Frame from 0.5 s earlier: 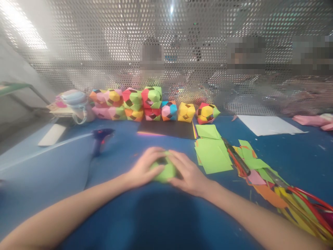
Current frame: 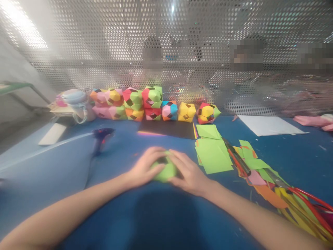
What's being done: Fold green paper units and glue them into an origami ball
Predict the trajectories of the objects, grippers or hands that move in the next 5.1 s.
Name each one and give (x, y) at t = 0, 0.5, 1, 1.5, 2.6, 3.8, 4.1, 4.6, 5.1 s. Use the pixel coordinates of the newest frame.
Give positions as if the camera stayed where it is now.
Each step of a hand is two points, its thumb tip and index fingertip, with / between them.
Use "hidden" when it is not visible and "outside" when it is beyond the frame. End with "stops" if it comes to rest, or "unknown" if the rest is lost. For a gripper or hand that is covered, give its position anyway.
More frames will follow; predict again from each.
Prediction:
partly built green origami ball: (165, 169) (164, 167) (169, 158) (168, 158) (169, 161) (178, 167) stops
left hand: (163, 166)/(168, 156) (162, 166)/(167, 154) (159, 159)/(163, 148) (165, 170)/(166, 150) (165, 173)/(167, 171) (166, 167)/(166, 165) (164, 165)/(161, 164) (165, 167)/(163, 167) (186, 174)/(188, 165)
right hand: (169, 180)/(167, 155) (169, 179)/(167, 155) (173, 168)/(173, 146) (175, 173)/(174, 145) (184, 154)/(183, 159) (204, 174)/(202, 169) (229, 169)/(224, 164) (225, 163)/(223, 160) (204, 167)/(212, 162)

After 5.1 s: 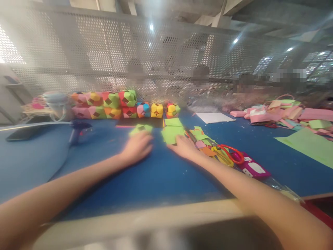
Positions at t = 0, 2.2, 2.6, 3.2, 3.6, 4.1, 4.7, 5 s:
green paper square: (173, 135) (166, 148) (157, 137) (172, 154) (169, 160) (173, 153) (170, 157) (171, 158)
left hand: (150, 145)/(152, 140) (157, 145)/(156, 146) (149, 137)/(147, 138) (160, 146)/(159, 143) (159, 152)/(163, 151) (162, 151)/(161, 151) (159, 153)/(162, 153) (158, 152)/(161, 154)
right hand: (167, 144)/(174, 142) (182, 152)/(187, 158) (181, 148)/(180, 148) (180, 151)/(176, 145) (176, 152)/(174, 155) (182, 146)/(181, 147) (179, 158)/(177, 164) (181, 159)/(181, 167)

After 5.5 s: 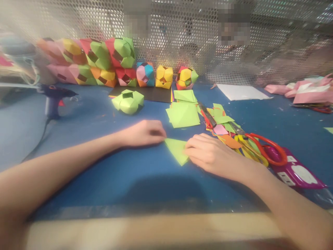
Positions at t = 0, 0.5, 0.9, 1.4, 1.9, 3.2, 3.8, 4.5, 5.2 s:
green paper square: (178, 150) (178, 150) (178, 150) (178, 150) (178, 149) (188, 149) (185, 149) (182, 150) (182, 130)
left hand: (163, 139)/(165, 141) (165, 137)/(164, 141) (164, 137)/(164, 140) (164, 137)/(163, 140) (159, 131)/(162, 132) (185, 161)/(173, 157) (183, 162)/(167, 153) (179, 158)/(163, 148) (166, 130)/(164, 134)
right hand: (190, 152)/(189, 160) (191, 154)/(191, 161) (192, 154)/(192, 161) (192, 157)/(192, 163) (193, 157)/(192, 163) (216, 147)/(209, 149) (216, 151)/(208, 154) (203, 145)/(190, 148) (204, 126)/(198, 122)

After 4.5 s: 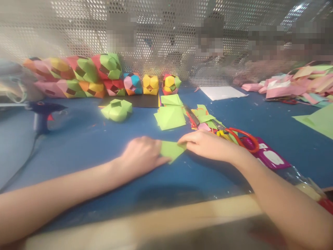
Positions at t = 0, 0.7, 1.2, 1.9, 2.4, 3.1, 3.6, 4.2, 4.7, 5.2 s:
green paper square: (171, 150) (169, 132) (170, 134) (168, 140) (166, 149) stops
left hand: (169, 158)/(154, 150) (154, 134)/(153, 137) (159, 140)/(158, 140) (155, 133)/(153, 133) (150, 136)/(152, 137) (149, 135)/(153, 137) (148, 136)/(153, 138) (148, 137)/(152, 138) (148, 137)/(152, 139) (157, 142)/(153, 140)
right hand: (188, 143)/(179, 148) (187, 126)/(183, 123) (173, 136)/(173, 117) (179, 138)/(174, 121) (174, 142)/(173, 148) (173, 151)/(172, 156) (173, 153)/(175, 159) (173, 155)/(174, 160) (174, 154)/(174, 160) (171, 155)/(178, 160)

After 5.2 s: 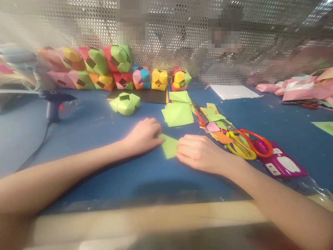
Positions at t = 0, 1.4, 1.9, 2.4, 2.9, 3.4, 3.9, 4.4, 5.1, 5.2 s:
green paper square: (170, 147) (177, 148) (184, 150) (176, 123) (176, 142) stops
left hand: (163, 138)/(159, 136) (163, 141)/(163, 143) (174, 157)/(172, 137) (159, 128)/(158, 132) (156, 124)/(160, 126) (158, 124)/(157, 126) (158, 122)/(157, 129) (156, 122)/(154, 131) (159, 126)/(157, 131) (159, 127)/(158, 132)
right hand: (177, 152)/(184, 158) (194, 144)/(188, 149) (193, 132)/(189, 135) (202, 116)/(200, 119) (202, 118)/(203, 127) (195, 121)/(195, 126) (193, 121)/(199, 129) (191, 122)/(191, 126) (191, 127)/(199, 138) (190, 128)/(200, 139)

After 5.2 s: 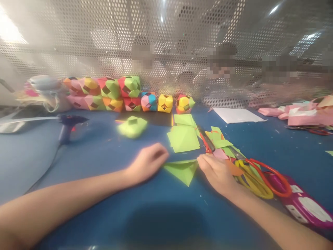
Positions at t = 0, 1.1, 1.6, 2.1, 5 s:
green paper square: (184, 171) (183, 167) (182, 170) (183, 169) (168, 156)
left hand: (167, 154)/(165, 158) (168, 164)/(167, 170) (167, 172)/(164, 178) (163, 154)/(163, 155) (160, 145)/(161, 143)
right hand: (199, 158)/(210, 171) (207, 175)/(206, 182) (200, 167)/(200, 177) (203, 152)/(203, 156) (175, 155)/(173, 149)

